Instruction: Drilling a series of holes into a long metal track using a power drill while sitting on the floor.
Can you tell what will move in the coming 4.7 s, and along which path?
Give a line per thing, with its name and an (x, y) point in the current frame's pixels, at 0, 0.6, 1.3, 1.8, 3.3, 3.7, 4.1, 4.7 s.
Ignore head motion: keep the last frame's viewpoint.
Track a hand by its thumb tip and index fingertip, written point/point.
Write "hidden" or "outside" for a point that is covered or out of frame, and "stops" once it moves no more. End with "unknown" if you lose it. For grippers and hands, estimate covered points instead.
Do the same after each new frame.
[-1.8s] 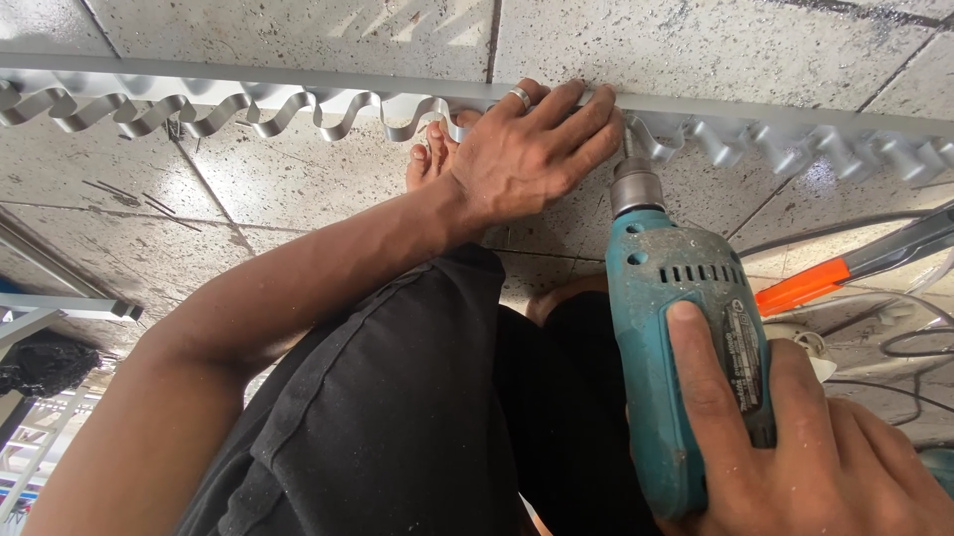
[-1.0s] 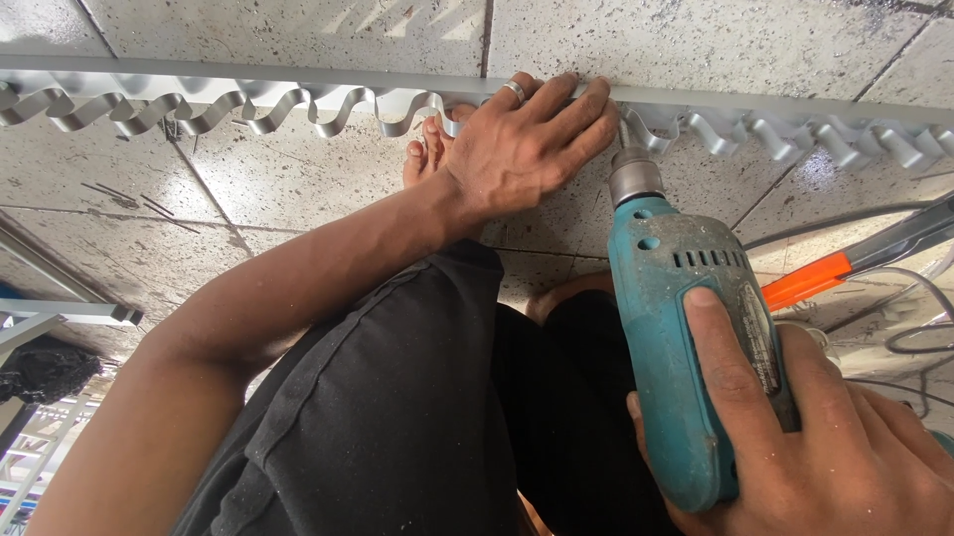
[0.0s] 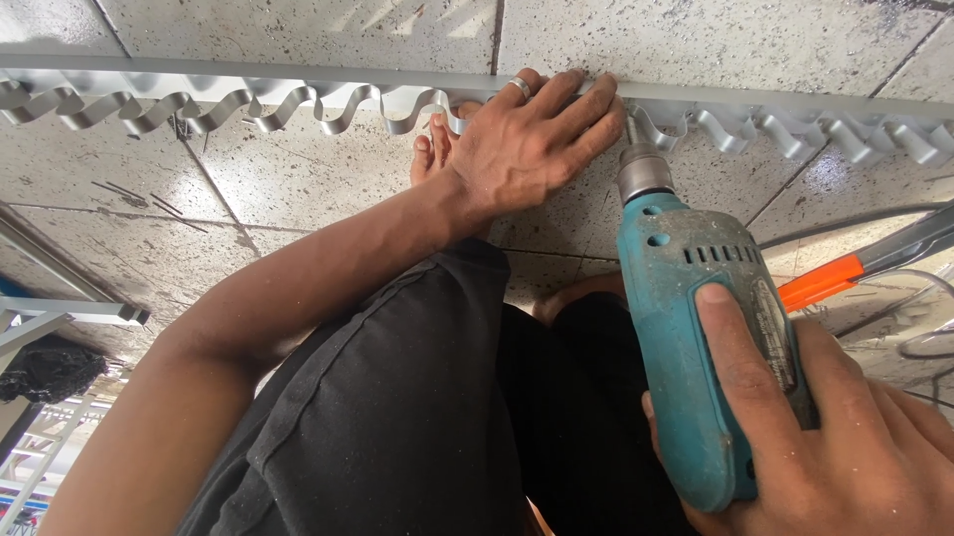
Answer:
teal power drill: (701, 308) (695, 289) (728, 390) (732, 392) (734, 325) (731, 324) (708, 323) (709, 316)
long metal track with wavy strip: (480, 94) (484, 94) (586, 113) (594, 99) (509, 92) (508, 93) (500, 92) (497, 92)
left hand: (584, 126)/(615, 100) (592, 124)/(613, 100) (528, 117)/(557, 87) (621, 98)/(650, 85) (617, 110)/(648, 95) (619, 108)/(648, 95) (613, 105)/(643, 92) (616, 108)/(639, 95)
right hand: (680, 420)/(719, 299) (682, 404)/(726, 280) (718, 504)/(775, 383) (724, 497)/(782, 381) (719, 441)/(785, 317) (718, 439)/(781, 315) (708, 413)/(729, 324) (726, 403)/(715, 308)

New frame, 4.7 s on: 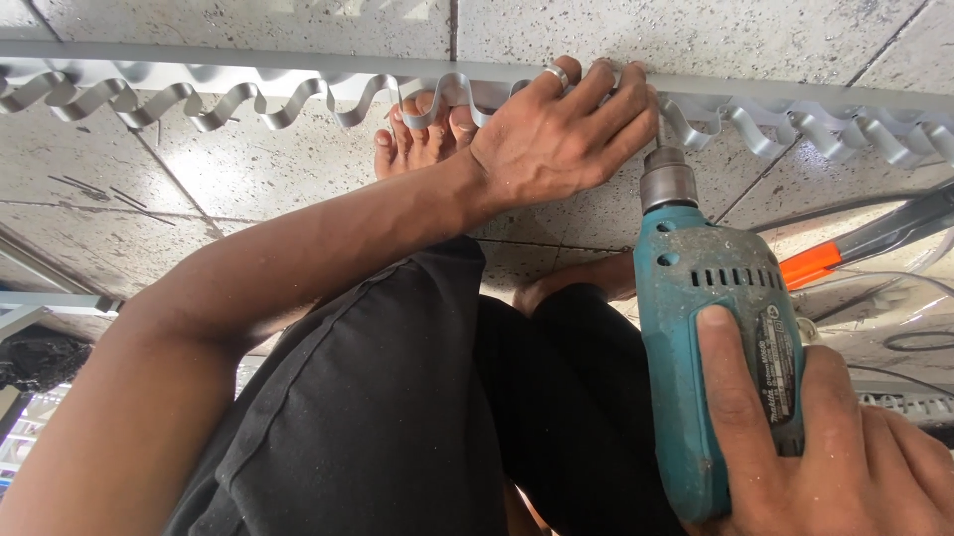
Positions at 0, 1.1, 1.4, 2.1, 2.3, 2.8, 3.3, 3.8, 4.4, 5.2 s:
teal power drill: (713, 323) (719, 320) (719, 319) (712, 303) (716, 303) (705, 357) (731, 385) (729, 361) (727, 328) (721, 328)
long metal track with wavy strip: (489, 85) (503, 92) (500, 92) (495, 90) (498, 92) (493, 79) (540, 78) (523, 73) (504, 81) (500, 82)
left hand: (616, 101)/(641, 88) (610, 111)/(646, 95) (609, 106)/(645, 94) (613, 109)/(646, 95) (612, 108)/(644, 91) (599, 96)/(623, 77) (568, 78)/(570, 53) (631, 106)/(648, 63) (620, 102)/(642, 85) (617, 104)/(640, 87)
right hand: (728, 411)/(719, 316) (690, 419)/(755, 301) (686, 418)/(750, 300) (669, 402)/(738, 290) (684, 412)/(762, 289) (704, 458)/(745, 340) (710, 487)/(772, 371) (703, 466)/(774, 353) (703, 439)/(772, 322) (699, 441)/(761, 321)

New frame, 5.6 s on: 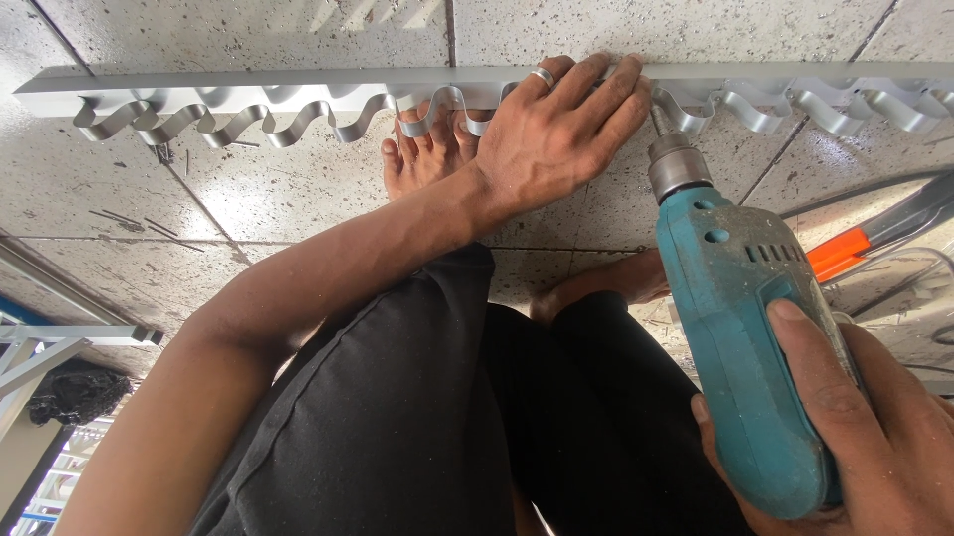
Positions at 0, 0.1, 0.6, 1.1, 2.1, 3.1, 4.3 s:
teal power drill: (738, 313) (737, 311) (717, 312) (718, 306) (723, 306) (726, 302) (720, 298)
right hand: (726, 437)/(781, 301) (727, 439)/(785, 304) (755, 408)/(714, 302) (717, 405)/(732, 288) (724, 407)/(759, 285) (724, 410)/(767, 285) (718, 399)/(757, 281)

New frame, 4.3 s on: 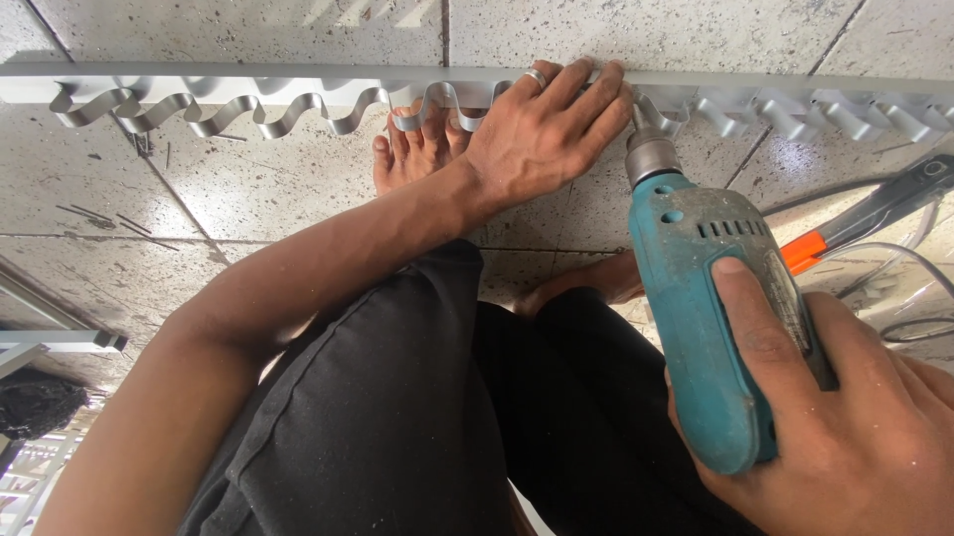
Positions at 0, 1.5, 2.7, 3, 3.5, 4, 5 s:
teal power drill: (708, 286) (870, 330) (751, 341) (750, 325) (742, 316) (740, 312) (700, 296)
long metal track with wavy strip: (490, 88) (494, 87) (559, 92) (556, 94) (554, 97) (551, 93) (544, 93)
left hand: (597, 102)/(621, 84) (599, 100)/(611, 85) (602, 115)/(618, 63) (605, 116)/(637, 87) (604, 118)/(636, 99) stops
right hand: (708, 382)/(742, 267) (788, 433)/(901, 327) (733, 451)/(804, 332) (730, 440)/(801, 316) (730, 434)/(798, 303) (732, 431)/(797, 301) (742, 398)/(707, 279)

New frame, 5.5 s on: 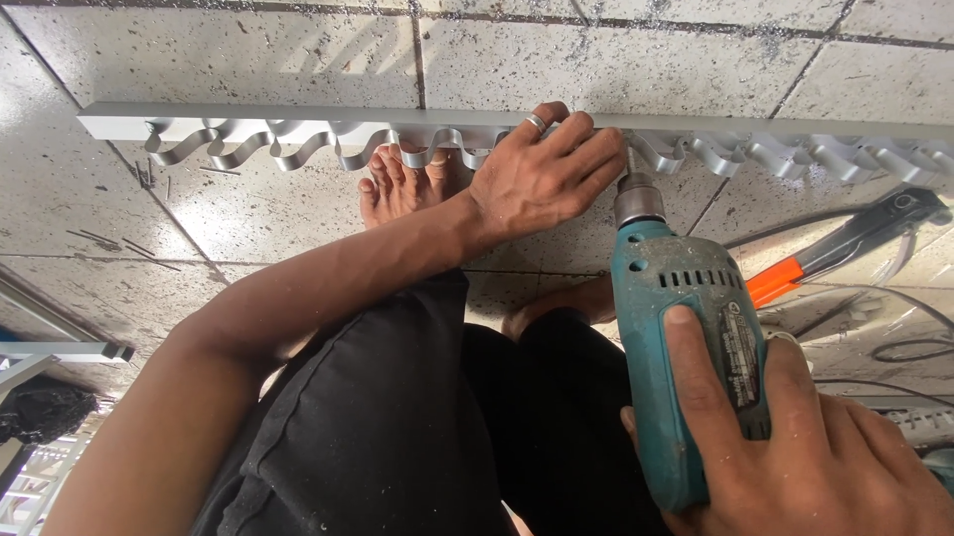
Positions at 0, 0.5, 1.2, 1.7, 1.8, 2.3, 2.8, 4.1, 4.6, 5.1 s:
teal power drill: (683, 328) (688, 327) (694, 325) (690, 323) (690, 323) (695, 326) (689, 307) (692, 368) (692, 351) (683, 330)
left hand: (589, 152)/(614, 149) (591, 156)/(614, 151) (591, 153)/(615, 151) (589, 153)/(612, 151) (589, 153)/(611, 151) (589, 152)/(610, 148) (589, 153)/(612, 147) (551, 135)/(572, 114) (554, 143)/(569, 121) (551, 148)/(573, 127)
right hand: (659, 423)/(690, 313) (667, 424)/(701, 312) (676, 426)/(711, 303) (671, 424)/(700, 311) (673, 423)/(700, 310) (676, 429)/(707, 305) (663, 410)/(707, 290) (699, 473)/(722, 351) (694, 463)/(727, 336) (691, 449)/(718, 315)

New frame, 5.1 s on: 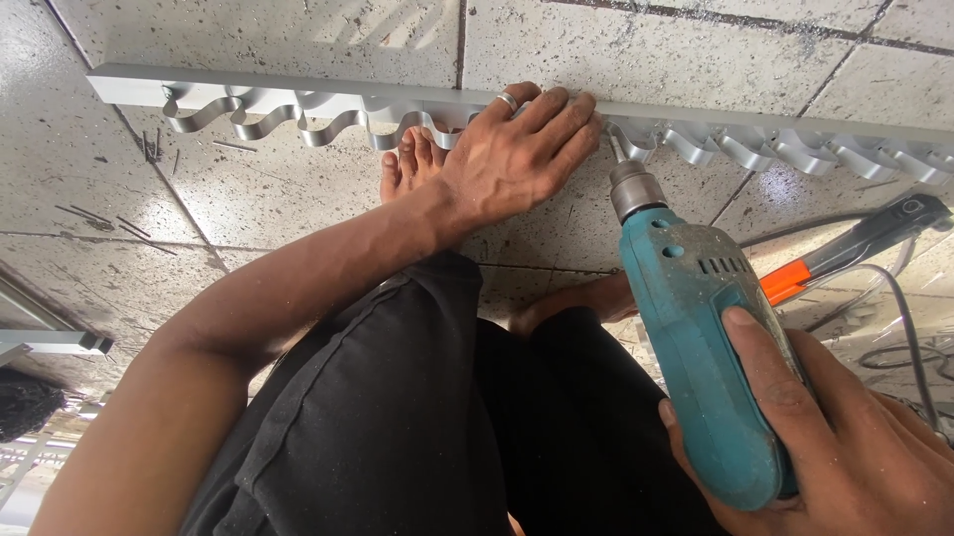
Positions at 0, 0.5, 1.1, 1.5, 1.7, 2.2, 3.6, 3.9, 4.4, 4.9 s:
teal power drill: (702, 325) (698, 322) (657, 312) (661, 306) (662, 306) (670, 310) (707, 384) (685, 390) (709, 382) (708, 339)
long metal track with wavy strip: (534, 118) (532, 119) (525, 117) (521, 113) (519, 115) (519, 113) (527, 114) (589, 112) (587, 116) (568, 117)
left hand: (565, 139)/(590, 117) (565, 135)/(593, 118) (567, 133)/(591, 114) (565, 134)/(589, 115) (565, 133)/(588, 114) (566, 134)/(588, 115) (566, 124)/(570, 117) (622, 117)/(633, 109) (583, 131)/(605, 102) (589, 134)/(604, 115)
right hand: (706, 447)/(742, 308) (706, 443)/(737, 307) (688, 407)/(666, 306) (722, 365)/(658, 297) (728, 371)/(663, 291) (667, 409)/(672, 294) (702, 495)/(754, 373) (678, 487)/(708, 370) (707, 481)/(749, 360) (702, 457)/(746, 331)

